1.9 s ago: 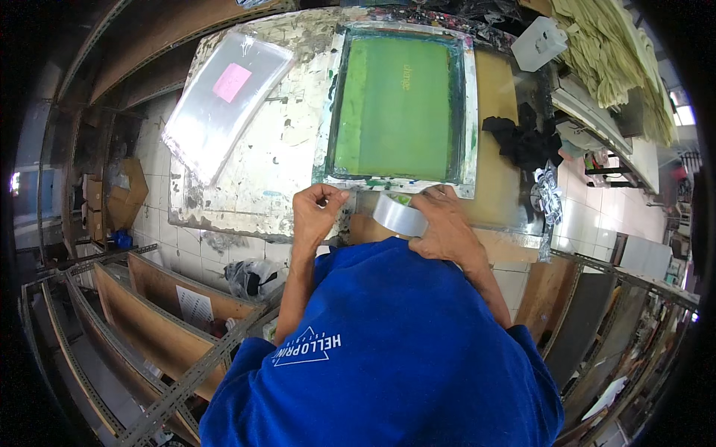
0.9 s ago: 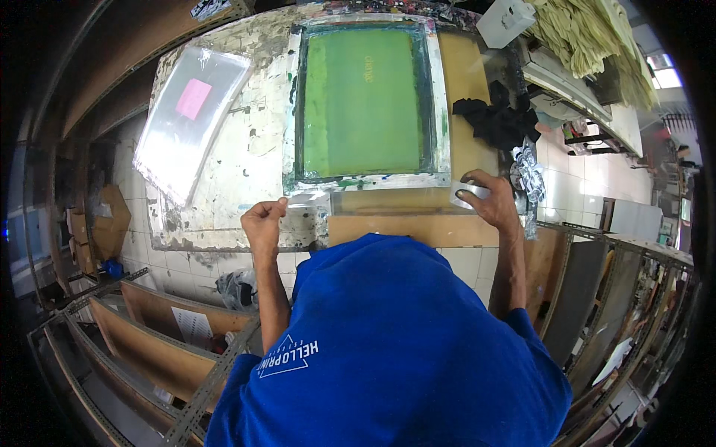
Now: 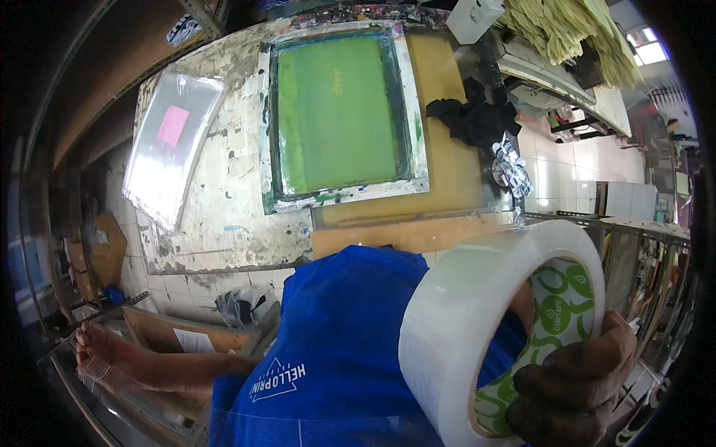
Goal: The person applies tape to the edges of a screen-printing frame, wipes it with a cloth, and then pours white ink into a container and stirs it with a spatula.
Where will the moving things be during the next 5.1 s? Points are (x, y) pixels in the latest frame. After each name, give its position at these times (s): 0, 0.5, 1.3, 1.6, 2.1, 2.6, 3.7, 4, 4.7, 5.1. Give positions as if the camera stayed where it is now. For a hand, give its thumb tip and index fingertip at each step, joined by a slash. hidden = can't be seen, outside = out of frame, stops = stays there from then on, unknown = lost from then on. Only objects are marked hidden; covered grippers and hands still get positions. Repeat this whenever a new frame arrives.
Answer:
roll of clear tape: (503, 333) (493, 193) (479, 197) stops
black cloth rag: (474, 117) (474, 117) (474, 117) (474, 117) (474, 117) (474, 117) (474, 117) (474, 117) (397, 168) (352, 187)
strip of clear tape: (252, 428) (248, 430) (228, 407) (278, 347) (345, 194) stops
left hand: (92, 350)/(89, 338) (99, 337)/(94, 337) (80, 325)/(85, 325) (101, 299)/(108, 286) (273, 194)/(268, 203) (280, 193)/(273, 199) (286, 211)/(290, 195) (277, 215)/(280, 202) (285, 218)/(274, 203) (287, 215)/(275, 201)
right hand: (498, 414)/(502, 444) (485, 231)/(507, 238) (459, 350)/(490, 295) (490, 321)/(461, 311) (419, 182)/(421, 183) (415, 178)/(422, 182) (411, 197)/(403, 183) (428, 155)/(441, 137) (396, 181)/(394, 161) (351, 195)/(339, 170)

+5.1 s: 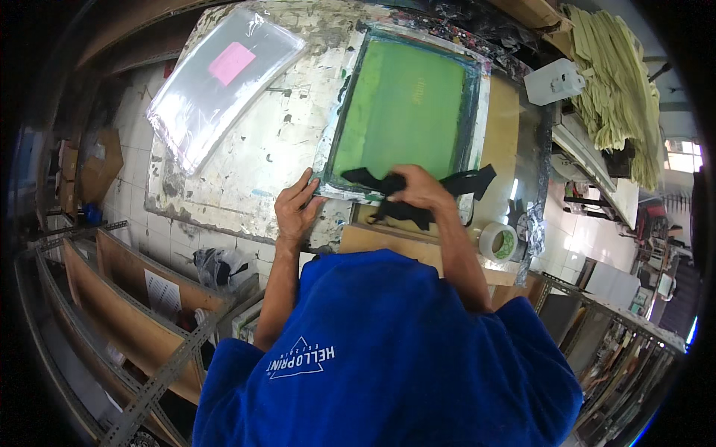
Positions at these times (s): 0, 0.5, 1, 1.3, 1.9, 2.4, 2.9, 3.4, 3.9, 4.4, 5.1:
roll of clear tape: (499, 241) (499, 241) (499, 241) (499, 241) (499, 241) (499, 241) (499, 241) (499, 241) (499, 241) (493, 245) (408, 220)
green screen-printing frame: (407, 117) (407, 117) (407, 117) (408, 119) (441, 92) (361, 96) (396, 126) (396, 128) stops
black cloth rag: (405, 197) (430, 201) (467, 203) (534, 185) (549, 185) stops
left hand: (322, 199)/(316, 181) (321, 198)/(315, 179) (325, 198)/(316, 178) (386, 218)/(385, 189) (439, 216)/(440, 181) (321, 183)/(306, 155) (322, 195)/(333, 207) (321, 198)/(325, 213) (301, 200)/(291, 213) (306, 182)/(304, 182) (378, 212)/(381, 197)
right hand: (391, 201)/(387, 174) (414, 204)/(420, 178) (476, 196)/(474, 179) (537, 176)/(555, 154) (476, 189)/(484, 178) (442, 158)/(432, 149) (448, 193)/(448, 191) (456, 205)/(459, 199) (486, 262)/(501, 250) (486, 269)/(493, 251) (407, 245)/(410, 221)

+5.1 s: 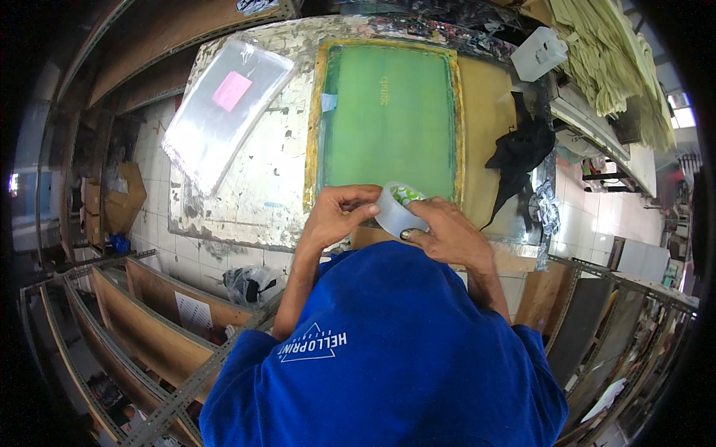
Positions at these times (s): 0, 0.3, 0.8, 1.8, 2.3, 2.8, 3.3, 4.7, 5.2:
roll of clear tape: (402, 210) (394, 215) (385, 206) (481, 228) (486, 223) (551, 326) (514, 197) (505, 218) (505, 218)
strip of clear tape: hidden hidden hidden (386, 214) (350, 214) (273, 426) (244, 417) (384, 207) (383, 207)
left hand: (376, 208)/(379, 194) (370, 209)/(368, 207) (358, 204)/(348, 207) (294, 198)/(289, 204) (208, 196)/(206, 197) (78, 311)/(74, 296) (96, 305)/(90, 292) (308, 192)/(302, 200) (311, 195)/(303, 200)
right hand: (408, 236)/(409, 213) (401, 242)/(403, 215) (400, 230)/(398, 198) (473, 227)/(483, 210) (487, 239)/(494, 228) (522, 396)/(522, 433) (503, 200)/(515, 192) (458, 210)/(459, 216) (456, 209)/(460, 215)

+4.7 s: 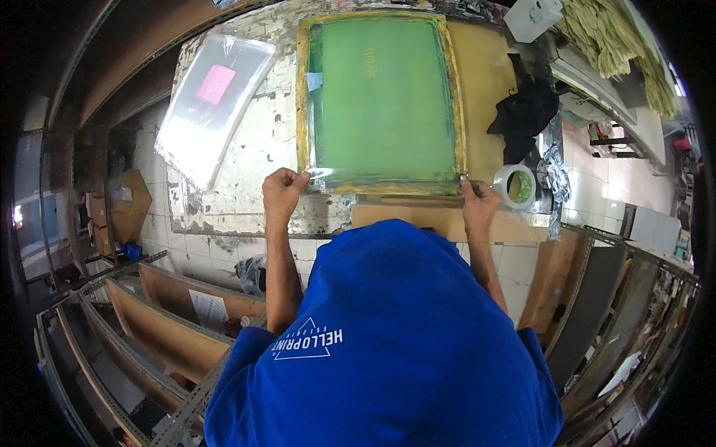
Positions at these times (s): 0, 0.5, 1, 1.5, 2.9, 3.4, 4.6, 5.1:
black cloth rag: (525, 114) (525, 114) (525, 114) (525, 114) (527, 118) (504, 99) (473, 159) (582, 156)
left hand: (304, 175)/(299, 183) (308, 177)/(301, 183) (306, 182)/(288, 175) (337, 138)/(315, 121) (323, 183)/(294, 158) (331, 197)/(299, 168) stops
right hand: (463, 180)/(464, 187) (460, 179)/(465, 186) (466, 183)/(481, 178) (372, 148)/(376, 118) (513, 116)/(529, 89) (505, 102)/(513, 85) (496, 165)/(497, 153) (585, 163)/(581, 143)

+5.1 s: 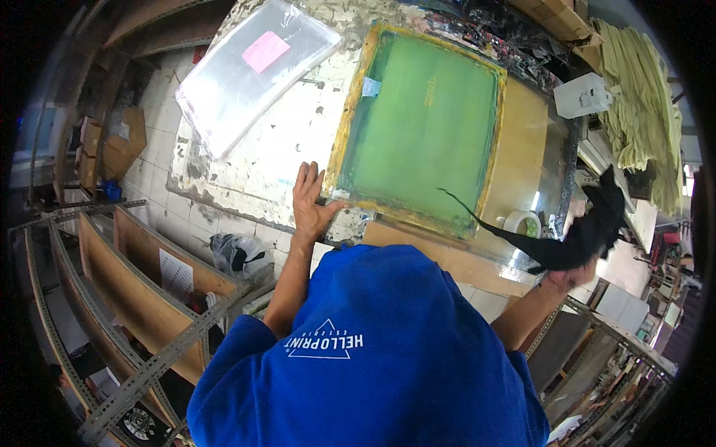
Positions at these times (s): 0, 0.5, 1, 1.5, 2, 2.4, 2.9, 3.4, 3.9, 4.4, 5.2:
roll of clear tape: (522, 228) (522, 228) (522, 228) (522, 228) (522, 228) (522, 228) (522, 228) (533, 230) (551, 226) (500, 217) (469, 203)
green screen-printing frame: (422, 132) (422, 132) (422, 132) (422, 132) (422, 132) (422, 132) (422, 132) (440, 139) (485, 148) stops
black cloth rag: (584, 232) (470, 212) (416, 202) (330, 179) (462, 205) (558, 154) (549, 165) stops
left hand: (346, 208)/(323, 173) (345, 208)/(323, 175) (346, 208)/(323, 175) (344, 202)/(327, 176) (341, 207)/(322, 175) (341, 205)/(323, 174) (340, 206)/(321, 175) (357, 234)/(349, 207) (413, 188)/(415, 156) (453, 235)/(466, 190) (433, 173)/(431, 169)
right hand: (584, 239)/(586, 221) (474, 230)/(485, 213) (437, 203)/(426, 187) (347, 182)/(341, 174) (482, 205)/(478, 189) (545, 169)/(565, 152) (492, 209)/(508, 193) (513, 243)/(523, 233) (514, 220)/(519, 204) (451, 217)/(467, 190) (442, 225)/(458, 187)

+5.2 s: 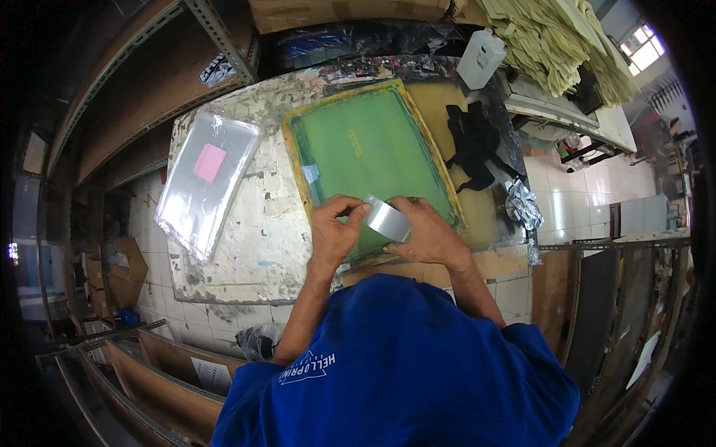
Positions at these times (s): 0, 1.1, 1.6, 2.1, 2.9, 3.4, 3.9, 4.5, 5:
roll of clear tape: (387, 219) (429, 225) (492, 329) (476, 209) (492, 236) stops
strip of clear tape: hidden (320, 227) (270, 439) (262, 440) (253, 411) (285, 310) (330, 166) (326, 177) (324, 178)
left hand: (364, 207)/(362, 205) (220, 229)/(219, 225) (110, 399)/(102, 386) (103, 379)/(106, 371) (91, 305)/(101, 284) (129, 186)/(141, 176) (298, 116)/(293, 119) (319, 127)/(311, 126) (321, 129)/(314, 125)
right hand: (391, 246)/(391, 208) (426, 233)/(429, 218) (478, 392)/(475, 415) (470, 226)/(487, 224) (479, 238)/(501, 215) (433, 344)/(443, 270) (368, 241)/(362, 193) (350, 234)/(352, 198) (344, 238)/(347, 200)

